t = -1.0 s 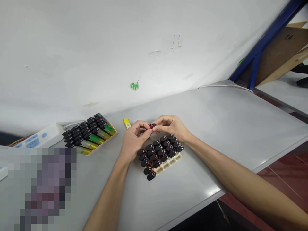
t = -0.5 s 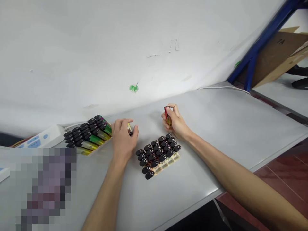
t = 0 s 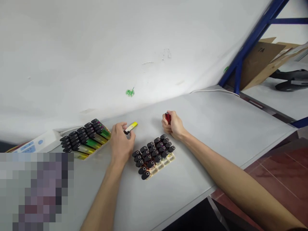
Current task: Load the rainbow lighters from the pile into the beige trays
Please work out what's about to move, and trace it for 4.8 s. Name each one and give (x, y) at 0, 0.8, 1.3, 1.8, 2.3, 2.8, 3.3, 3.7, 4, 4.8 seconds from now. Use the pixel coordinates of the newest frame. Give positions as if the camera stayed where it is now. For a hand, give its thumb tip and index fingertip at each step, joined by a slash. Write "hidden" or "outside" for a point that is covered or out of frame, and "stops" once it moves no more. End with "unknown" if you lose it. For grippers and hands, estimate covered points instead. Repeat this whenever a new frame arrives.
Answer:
red rainbow lighter: (167, 118) (171, 122) (160, 171) (156, 172) stops
yellow and silver lighter: (131, 128) (129, 131) (132, 128) (133, 128) (134, 130) (130, 132) (152, 115) (172, 121) (172, 120) (168, 122)
left hand: (132, 131)/(126, 124) (130, 124)/(132, 120) (135, 130)/(134, 123) (138, 128)/(138, 120) (136, 128)/(138, 127) (132, 125)/(138, 126) (137, 127)/(141, 127) (142, 134)/(144, 133) stops
right hand: (166, 111)/(169, 122) (168, 118)/(167, 123) (160, 181)/(158, 171) (153, 183)/(157, 180) (152, 181)/(158, 176) (146, 121)/(144, 121) (155, 107)/(154, 109) (170, 109)/(169, 123) (169, 114)/(171, 124) (170, 112)/(164, 120)

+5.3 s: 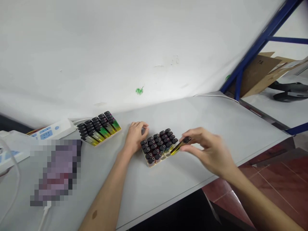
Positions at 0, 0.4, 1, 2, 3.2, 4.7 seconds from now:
red rainbow lighter: (157, 158) (157, 158) (157, 158) (157, 158) (157, 158) (113, 145)
yellow and silver lighter: (180, 145) (167, 153) (163, 153) (163, 153) (163, 153) (119, 140)
beige tray of red and blue lighters: (159, 148) (159, 148) (159, 148) (159, 148) (159, 148) (113, 136)
left hand: (147, 128)/(148, 128) (148, 129)/(148, 129) (143, 134)/(146, 134) (139, 153)/(140, 148) (138, 155)/(140, 150) (114, 153)/(100, 149)
right hand: (182, 149)/(182, 137) (166, 160)/(166, 153) (181, 124)/(174, 124) (176, 127)/(173, 130) stops

